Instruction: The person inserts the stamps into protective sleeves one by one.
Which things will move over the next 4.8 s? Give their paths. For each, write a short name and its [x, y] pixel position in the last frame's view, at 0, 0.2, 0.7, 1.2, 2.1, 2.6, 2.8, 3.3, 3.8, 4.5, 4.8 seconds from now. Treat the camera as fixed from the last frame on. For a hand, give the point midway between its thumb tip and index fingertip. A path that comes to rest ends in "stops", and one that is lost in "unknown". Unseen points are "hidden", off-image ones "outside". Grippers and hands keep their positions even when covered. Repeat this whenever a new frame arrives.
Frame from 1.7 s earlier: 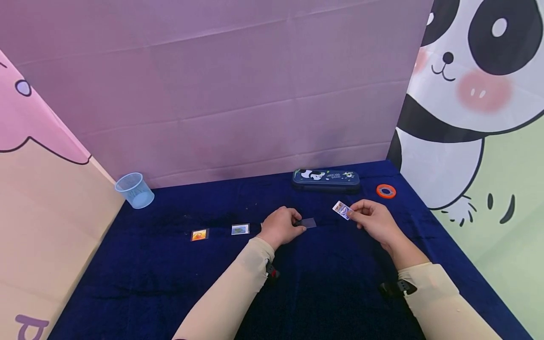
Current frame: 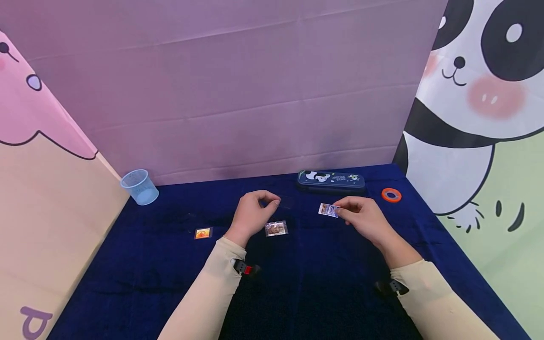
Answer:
purple and white picture stamp: [329, 210] [323, 204] [311, 187] [302, 195] [302, 195] [301, 196] [299, 196] [299, 196] [298, 197] stops
clear plastic stamp sleeve: [286, 202] [278, 196] [267, 188] [266, 190] [266, 189] [266, 191] [267, 192] [270, 195] [272, 197] stops
left hand: [289, 200] [281, 194] [270, 188] [269, 191] [268, 191] [269, 194] [269, 194] [273, 196] [274, 199] [276, 202] [278, 202]
right hand: [342, 206] [335, 200] [325, 185] [317, 194] [317, 192] [316, 193] [316, 194] [316, 194] [314, 194] stops

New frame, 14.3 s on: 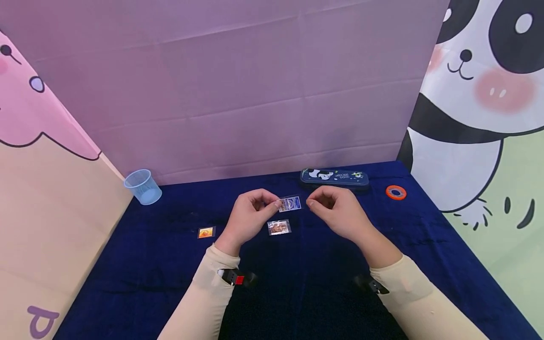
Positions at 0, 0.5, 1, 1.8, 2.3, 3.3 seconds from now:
purple and white picture stamp: [289, 204] [292, 201] [299, 203] [309, 213] [309, 222] [310, 225]
clear plastic stamp sleeve: [289, 204] [292, 201] [299, 203] [309, 213] [309, 222] [310, 225]
left hand: [290, 202] [294, 200] [300, 204] [311, 210] [311, 217] [306, 219]
right hand: [316, 201] [334, 213] [346, 218] [358, 217] stops

